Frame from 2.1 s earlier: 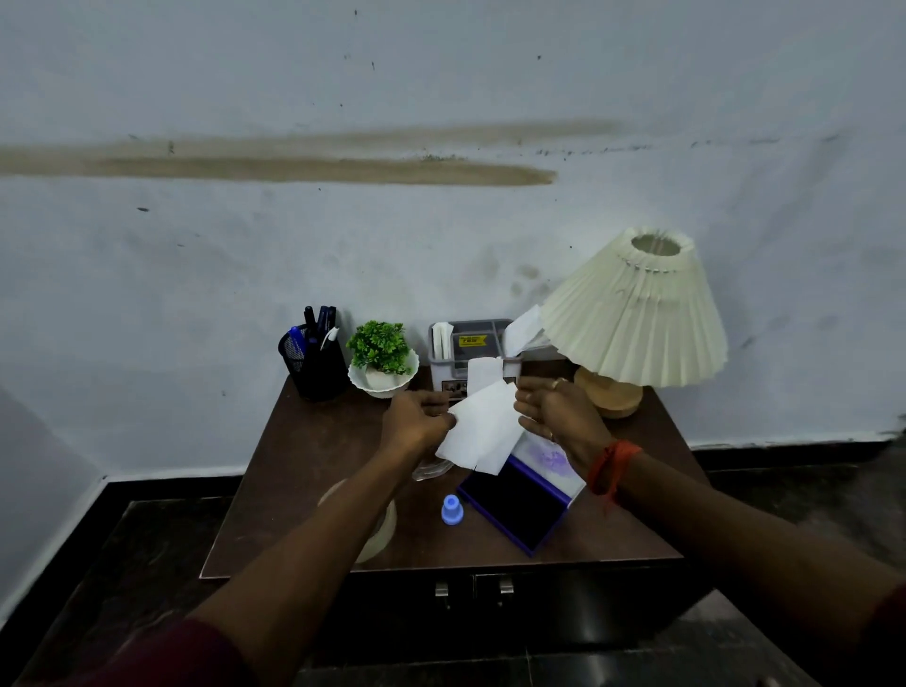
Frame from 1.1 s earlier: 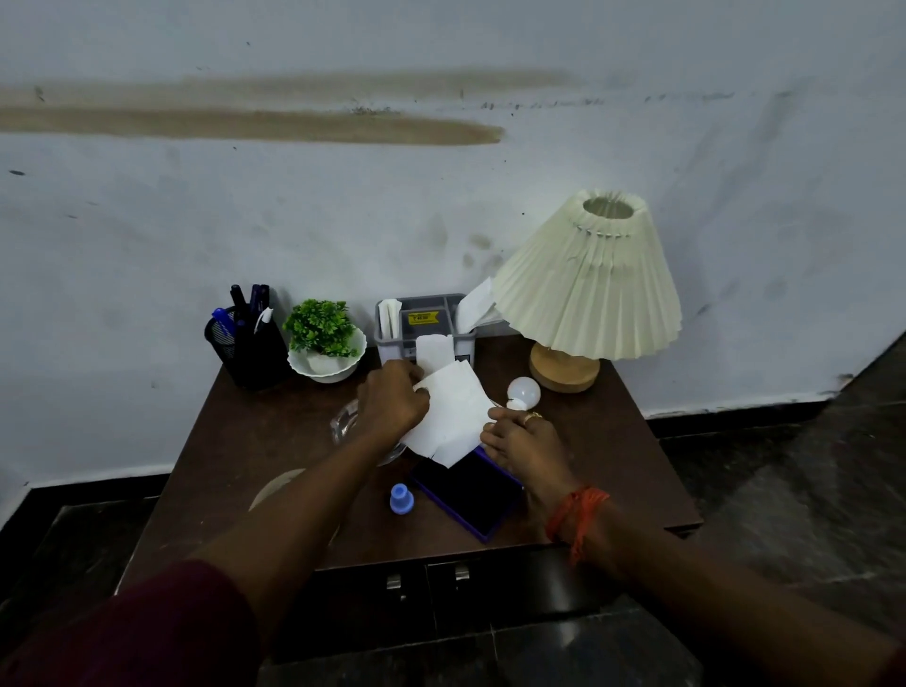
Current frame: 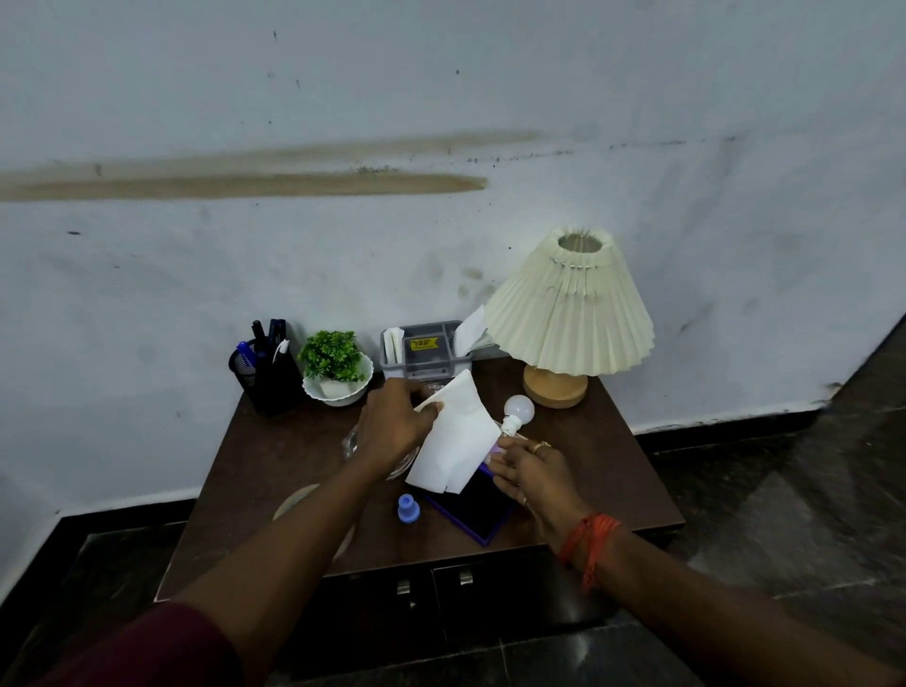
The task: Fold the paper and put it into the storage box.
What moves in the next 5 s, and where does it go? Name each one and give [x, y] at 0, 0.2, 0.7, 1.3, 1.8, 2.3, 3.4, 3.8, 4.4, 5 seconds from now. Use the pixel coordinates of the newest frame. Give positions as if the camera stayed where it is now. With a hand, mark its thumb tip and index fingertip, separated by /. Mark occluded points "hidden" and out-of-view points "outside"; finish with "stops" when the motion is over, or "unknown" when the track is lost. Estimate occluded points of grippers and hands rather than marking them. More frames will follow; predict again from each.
large white creased paper: [454, 433] [454, 423] [445, 409] [430, 401] [411, 417] [414, 401] [404, 439] [414, 455] [422, 469] [426, 474]
left hand: [442, 403]/[437, 405] [438, 393]/[434, 396] [425, 369]/[421, 368] [403, 342]/[398, 344] [365, 356]/[367, 354] [383, 360]/[390, 359] [363, 400]/[363, 398] [363, 416]/[366, 416] [386, 444]/[385, 432] [379, 465]/[375, 443]
right hand: [507, 455]/[494, 445] [506, 467]/[495, 456] [434, 456]/[463, 426] [440, 462]/[451, 447] [470, 458]/[474, 439] [444, 459]/[438, 445] [438, 459]/[446, 437] [457, 464]/[462, 453] [456, 451]/[458, 450] [444, 463]/[468, 450]

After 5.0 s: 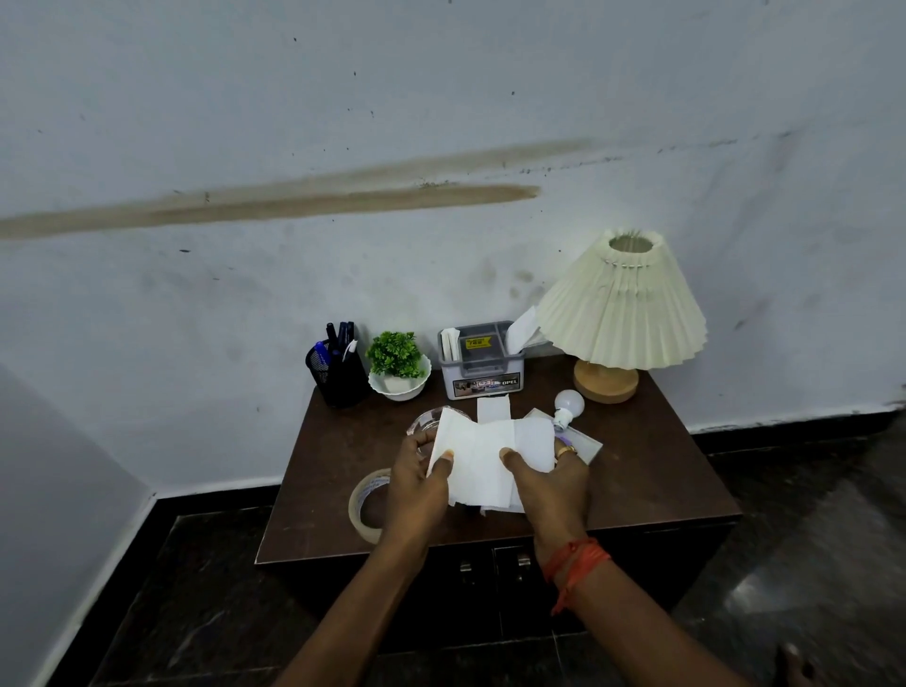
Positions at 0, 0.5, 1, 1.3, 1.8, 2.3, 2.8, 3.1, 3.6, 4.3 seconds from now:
large white creased paper: [488, 459] [489, 459] [481, 462] [480, 464] [478, 469] [450, 468] [445, 464] [453, 470] [450, 473] [462, 477]
left hand: [447, 450]/[443, 430] [476, 444]/[484, 435] [440, 455]/[447, 437] [426, 454]/[429, 437] [442, 463]/[452, 443] [442, 467]/[464, 458] [455, 481]/[456, 460] [448, 478]/[453, 463] [445, 482]/[459, 473] [458, 481]/[465, 469]
right hand: [505, 449]/[527, 438] [507, 432]/[502, 428] [514, 445]/[510, 442] [526, 445]/[516, 446] [500, 442]/[493, 451] [440, 459]/[444, 439] [437, 479]/[456, 447] [464, 472]/[451, 461] [457, 471]/[452, 458] [482, 468]/[484, 443]

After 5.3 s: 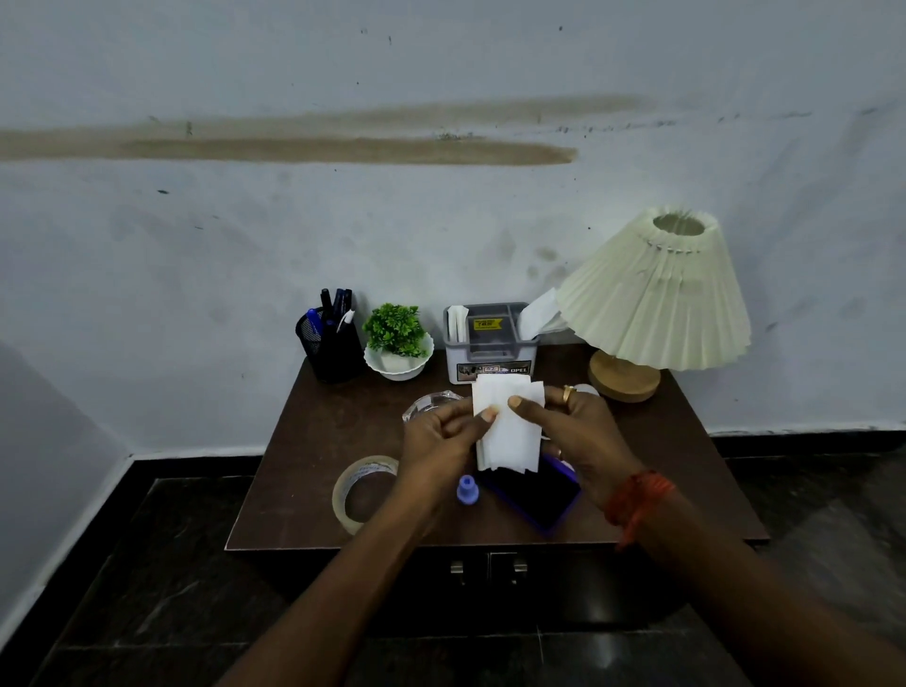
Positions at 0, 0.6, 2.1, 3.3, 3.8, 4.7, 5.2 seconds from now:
large white creased paper: [508, 422] [503, 319] [489, 313] [490, 319] [488, 317] [488, 326] [487, 325]
left hand: [492, 413]/[491, 404] [497, 313]/[482, 316] [476, 311]/[464, 309] [480, 317]/[467, 313] [485, 313]/[471, 302] [479, 315]/[472, 307] [478, 316]/[471, 307]
right hand: [510, 401]/[512, 393] [510, 305]/[515, 293] [506, 296]/[501, 282] [511, 311]/[506, 290] [506, 315]/[501, 290] [503, 311]/[503, 296] [500, 325]/[494, 315]

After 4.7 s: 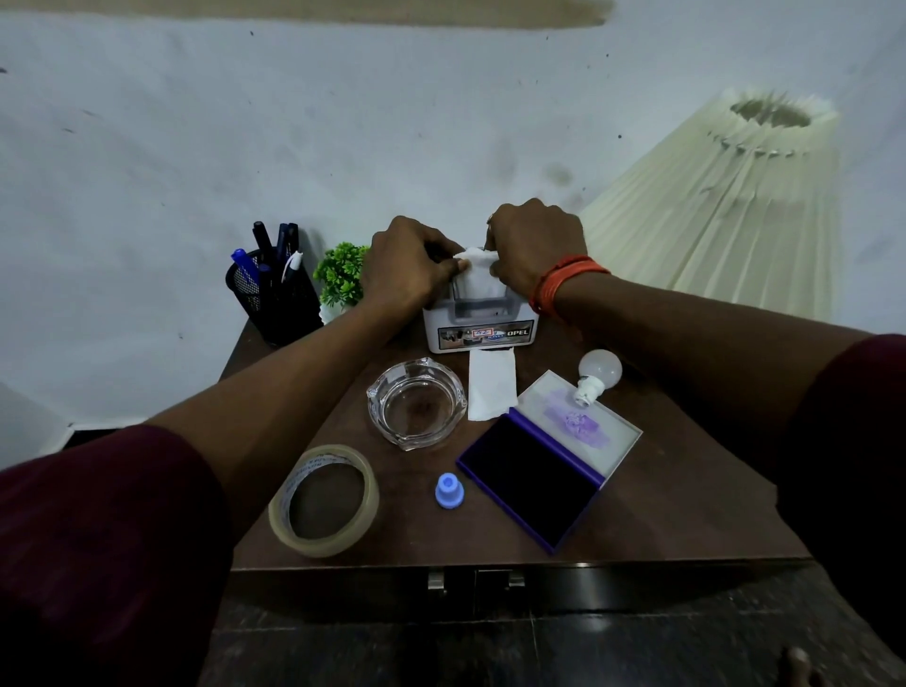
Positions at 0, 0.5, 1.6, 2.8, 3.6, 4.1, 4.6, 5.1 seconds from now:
large white creased paper: [478, 273] [480, 250] stops
small folded white paper: [491, 384] [491, 384] [485, 385] [486, 301] [481, 262] [482, 258] [484, 282] [480, 288]
left hand: [466, 259]/[458, 248] [465, 259]/[455, 246] [455, 308]/[479, 349] [479, 294]/[474, 291] [469, 250]/[456, 242] [465, 256]/[456, 247] [463, 282]/[456, 265] [459, 285]/[450, 266]
right hand: [499, 253]/[498, 233] [495, 272]/[487, 258] [485, 373]/[510, 366] [508, 277]/[517, 253] [504, 248]/[507, 234] [509, 243]/[505, 222] [517, 266]/[511, 240] [514, 269]/[502, 249]

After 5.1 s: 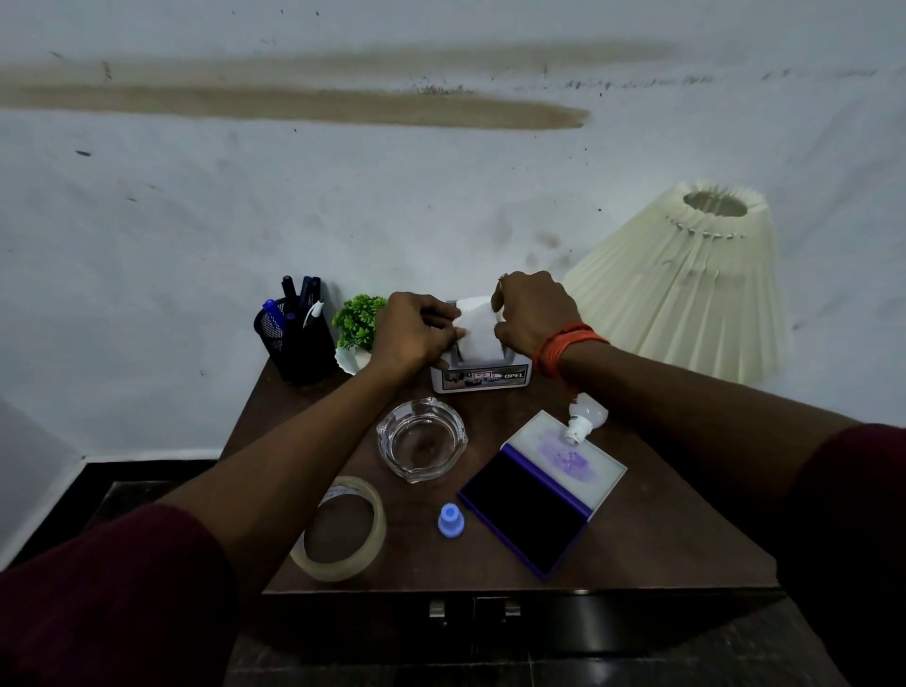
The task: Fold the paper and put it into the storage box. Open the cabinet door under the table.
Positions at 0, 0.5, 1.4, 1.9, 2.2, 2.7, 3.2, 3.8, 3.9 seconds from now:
left hand: [462, 334]/[454, 317] [450, 341]/[449, 358] [415, 335]/[437, 360] [519, 346]/[544, 370] [575, 331]/[595, 356] [573, 333]/[608, 360] [583, 355]/[603, 382] [417, 524]/[458, 532] [395, 568]/[435, 566]
right hand: [510, 321]/[500, 303] [491, 368]/[489, 361] [523, 369]/[514, 356] [612, 399]/[596, 388] [698, 386]/[689, 387] [690, 391]/[673, 389] [682, 417]/[660, 416] [646, 561]/[615, 545] [635, 592]/[608, 573]

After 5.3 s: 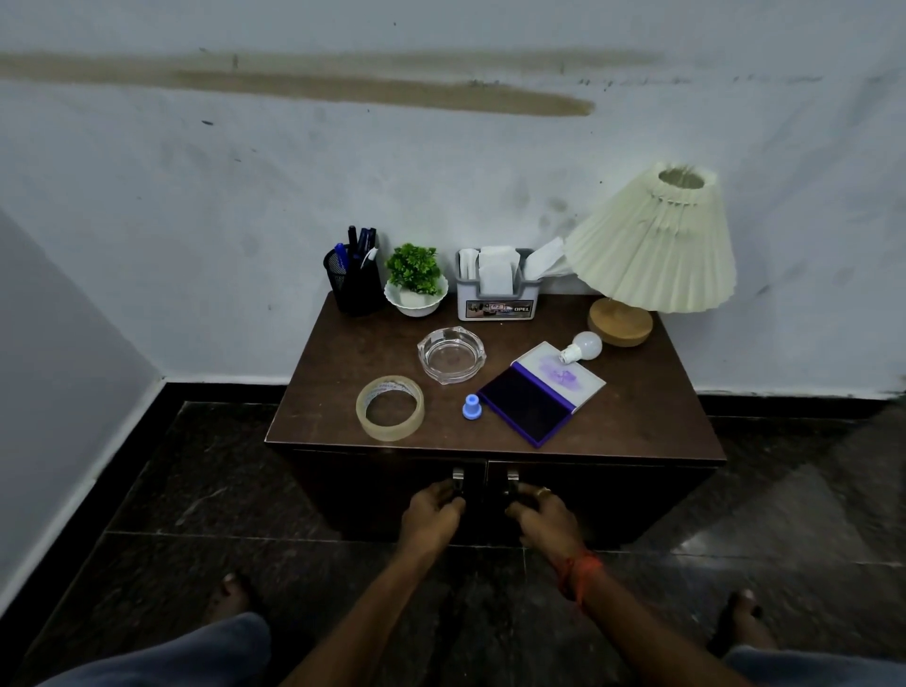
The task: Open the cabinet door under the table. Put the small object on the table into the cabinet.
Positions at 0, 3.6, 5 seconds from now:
dark cabinet door with metal handle: [379, 496] [261, 556] [261, 556]
dark cabinet door with metal handle: [595, 503] [707, 560] [707, 560]
left hand: [459, 507]/[457, 488] [205, 562]/[203, 533] [469, 425]/[461, 387]
right hand: [505, 510]/[510, 491] [751, 549]/[739, 520] [486, 417]/[479, 382]

